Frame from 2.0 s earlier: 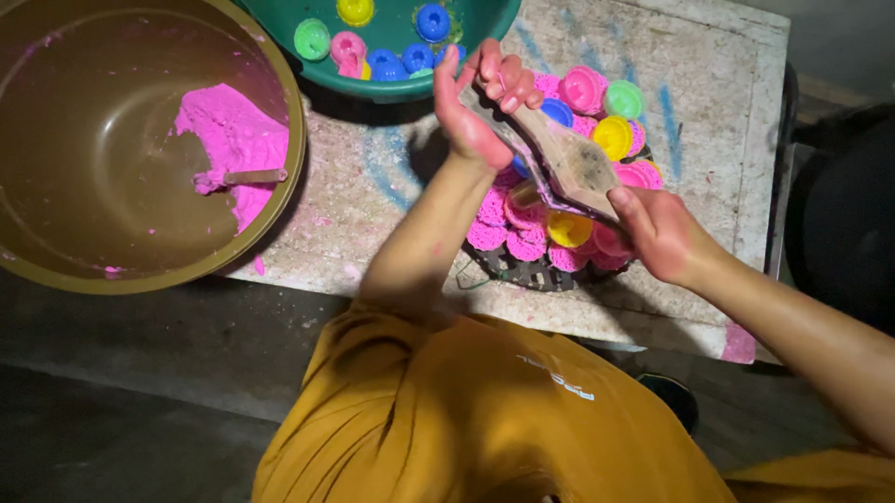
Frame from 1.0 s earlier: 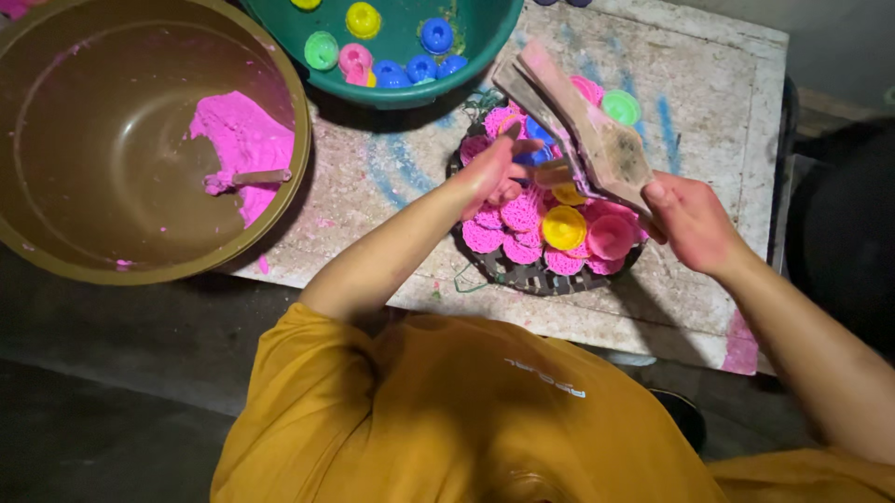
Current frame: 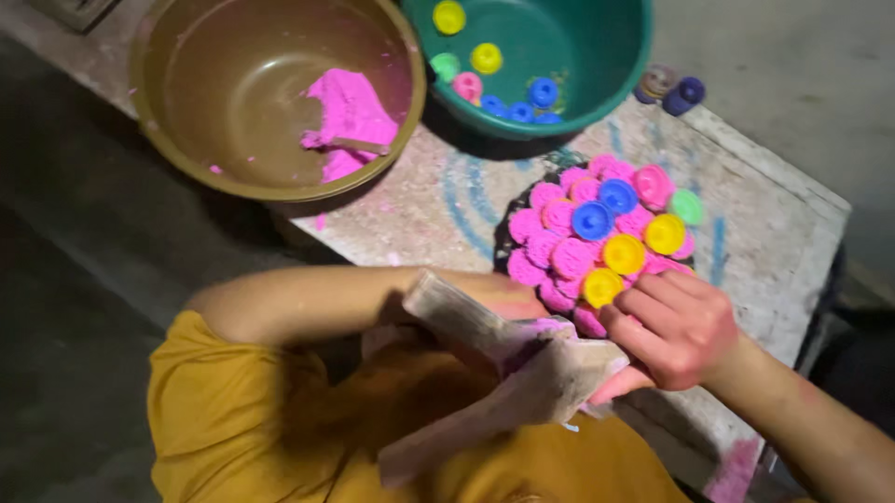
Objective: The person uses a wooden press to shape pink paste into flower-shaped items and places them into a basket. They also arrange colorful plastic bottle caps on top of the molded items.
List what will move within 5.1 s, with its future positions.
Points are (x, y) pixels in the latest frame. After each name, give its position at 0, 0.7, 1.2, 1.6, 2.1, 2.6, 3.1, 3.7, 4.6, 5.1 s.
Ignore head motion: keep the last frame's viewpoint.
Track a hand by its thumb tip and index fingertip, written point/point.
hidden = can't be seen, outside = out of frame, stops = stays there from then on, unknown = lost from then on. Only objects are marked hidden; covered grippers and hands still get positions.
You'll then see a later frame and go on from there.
wooden dough press: (524, 366) (136, 107) (42, 62) (51, 72) (44, 60) (147, 68) (120, 25) outside outside (358, 217)
wooden-handled spatula: (352, 144) (352, 144) (295, 141) (325, 111) (313, 135) (284, 118) (230, 76) (243, 97) (275, 110) (315, 134)
left hand: (522, 360)/(544, 337) (138, 149)/(182, 162) (58, 76)/(53, 53) (75, 72)/(48, 39) (76, 73)/(29, 21) (154, 85)/(120, 5) (155, 63)/(134, 10) (158, 29)/outside (137, 26)/(144, 15) (340, 247)/(363, 216)
right hand: (586, 393)/(610, 313) (373, 231)/(371, 189) (265, 103)/(261, 75) (300, 105)/(292, 100) (279, 144)/(287, 141) (213, 90)/(229, 83) (194, 102)/(172, 49) (196, 100)/(191, 63) (269, 118)/(261, 73) (407, 236)/(464, 175)

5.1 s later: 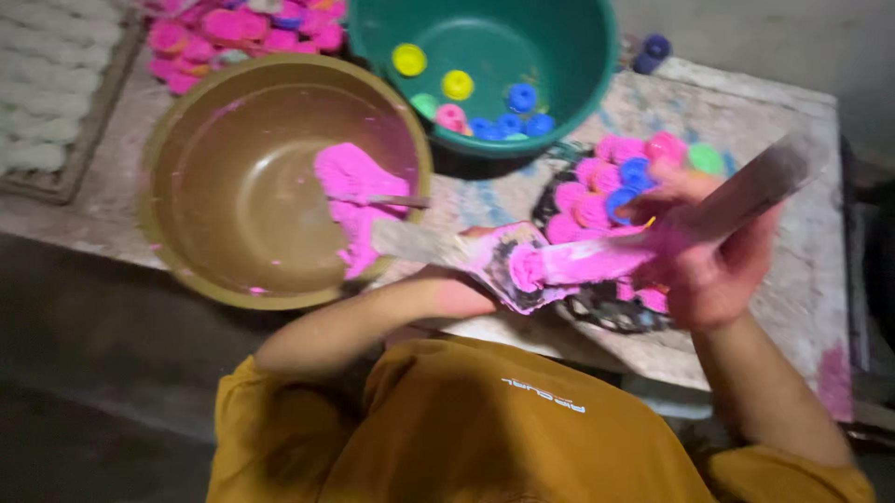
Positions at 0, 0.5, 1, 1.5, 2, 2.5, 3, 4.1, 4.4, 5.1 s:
wooden dough press: (573, 260) (724, 306) (758, 227) (714, 175) (703, 169) (707, 168) (730, 158) (752, 195) (733, 191) (741, 182)
left hand: (540, 293)/(541, 259) (701, 338)/(729, 307) (684, 109)/(779, 85) (630, 83)/(649, 93) (626, 69)/(651, 87) (641, 59)/(667, 77) (662, 51)/(684, 67) (670, 78)/(716, 97) (649, 95)/(679, 122) (662, 87)/(683, 116)
right hand: (686, 256)/(716, 187) (791, 325)/(828, 256) (813, 255)/(746, 285) (774, 207)/(734, 255) (752, 207)/(730, 253) (752, 204)/(747, 253) (771, 198)/(760, 252) (804, 213)/(772, 266) (789, 214)/(782, 275) (791, 206)/(778, 239)

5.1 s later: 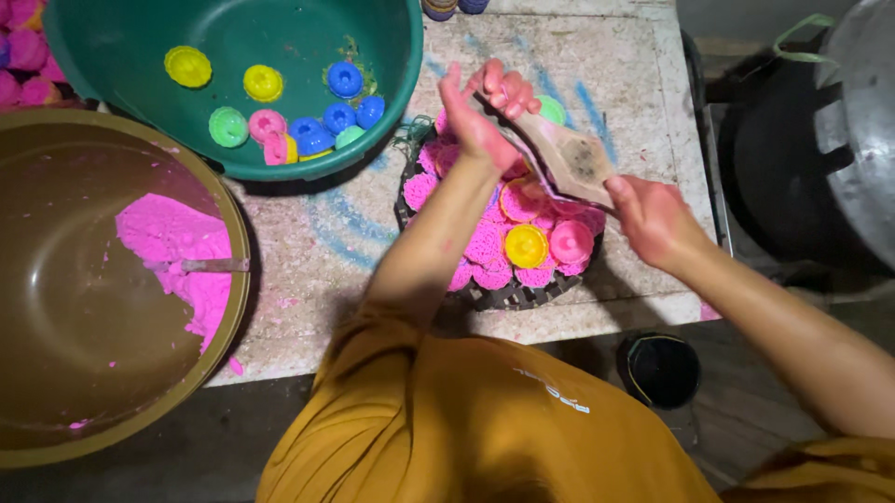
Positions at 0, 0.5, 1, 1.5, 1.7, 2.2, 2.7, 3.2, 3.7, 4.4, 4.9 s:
wooden dough press: (562, 161) (559, 150) (583, 156) (628, 146) (678, 156) (599, 419) outside outside outside outside outside
wooden-handled spatula: (210, 265) (210, 265) (210, 265) (210, 265) (210, 265) (210, 265) (210, 265) (210, 265) (114, 260) (117, 298) (120, 326)
left hand: (455, 61)/(486, 93) (459, 52)/(488, 83) (475, 92)/(523, 95) (490, 214)/(486, 153) (506, 195)/(525, 134) (607, 383)/(608, 364) outside outside/(28, 494) outside outside outside
right hand: (613, 181)/(616, 208) (616, 171)/(622, 207) (647, 186)/(646, 221) (684, 188)/(643, 228) (732, 219)/(666, 234) (693, 453)/(696, 376) outside/(398, 486) (73, 376)/(19, 380) (103, 276)/(125, 258) (120, 268)/(117, 252) (100, 344)/(127, 329)

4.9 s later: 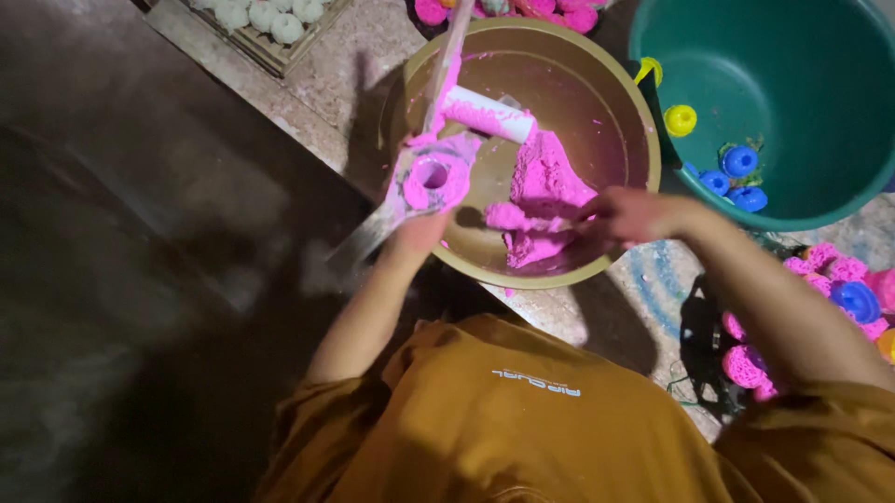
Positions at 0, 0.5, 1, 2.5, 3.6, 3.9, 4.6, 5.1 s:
wooden dough press: (438, 154) (518, 199) (505, 197) (476, 138) (517, 188) (466, 176) (481, 129) (513, 83)
wooden-handled spatula: (548, 224) (567, 212) (559, 224) (552, 161) (542, 206) (539, 221) (533, 160) (589, 195)
left hand: (455, 173)/(443, 146) (523, 231)/(529, 183) (505, 213)/(507, 166) (482, 158)/(457, 83) (513, 220)/(510, 144) (481, 205)/(475, 149) (496, 164)/(463, 87) (507, 139)/(501, 139)
right hand: (582, 233)/(574, 233) (633, 234)/(598, 210) (612, 263)/(586, 223) (567, 220)/(562, 191) (567, 231)/(561, 213) (644, 264)/(610, 221) (557, 207)/(555, 185) (617, 245)/(615, 202)

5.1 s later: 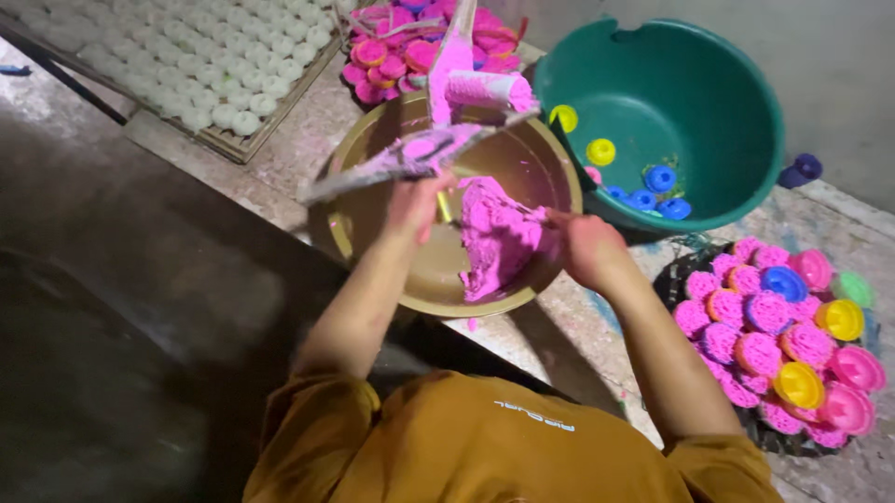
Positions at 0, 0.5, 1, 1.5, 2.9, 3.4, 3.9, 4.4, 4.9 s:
wooden dough press: (441, 129) (496, 130) (495, 162) (864, 352) outside outside outside outside outside
wooden-handled spatula: (524, 211) (571, 177) (609, 205) (644, 231) stops
dark basket of molded pink cakes: (766, 342) (766, 342) (766, 342) (766, 342) (770, 323) (761, 324) (762, 324) (774, 335) (771, 330)
left hand: (445, 175)/(440, 176) (521, 158)/(482, 117) (506, 209)/(508, 201) (780, 367)/(783, 333) (693, 321)/(688, 293) (695, 267)/(707, 254) (683, 257)/(691, 252) (691, 305)/(694, 289) (682, 290)/(691, 275)
right hand: (553, 248)/(544, 211) (603, 211)/(587, 196) (580, 228)/(577, 194) outside outside outside outside outside outside

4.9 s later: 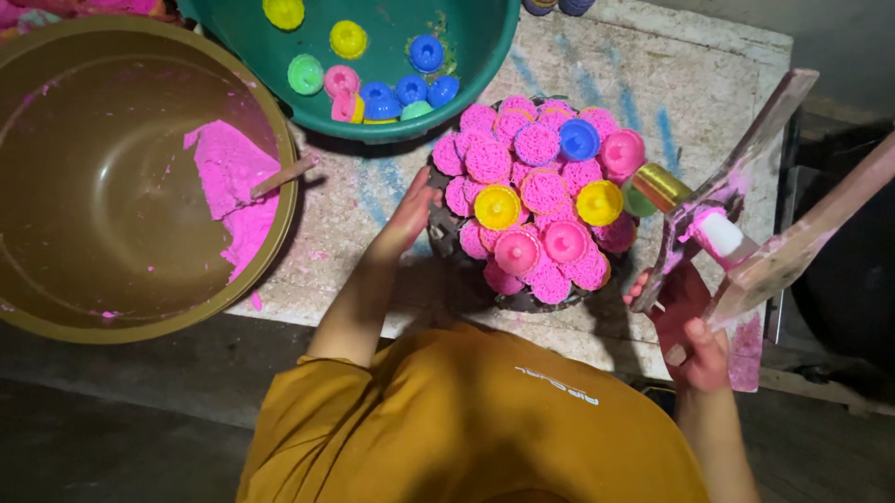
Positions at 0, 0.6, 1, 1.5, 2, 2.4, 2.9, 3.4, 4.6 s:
wooden dough press: (720, 235) (543, 239) (552, 173) (524, 160) (526, 157) (528, 155) (543, 134) (624, 133) (521, 208)
dark basket of molded pink cakes: (536, 203) (517, 196) stops
left hand: (436, 189)/(445, 168) (415, 117)/(509, 39) (413, 98)/(446, 55) (407, 80)/(431, 68) (417, 70)/(442, 60) (422, 58)/(449, 49) (442, 19)/(490, 9) (463, 188)/(473, 144) (408, 106)/(432, 129)
right hand: (693, 326)/(669, 258) (646, 265)/(563, 280) (650, 184)/(601, 231) (600, 195)/(588, 239) (595, 193)/(588, 245) (595, 186)/(584, 244) (619, 173)/(599, 221) (669, 182)/(617, 198) (575, 237)/(590, 276)

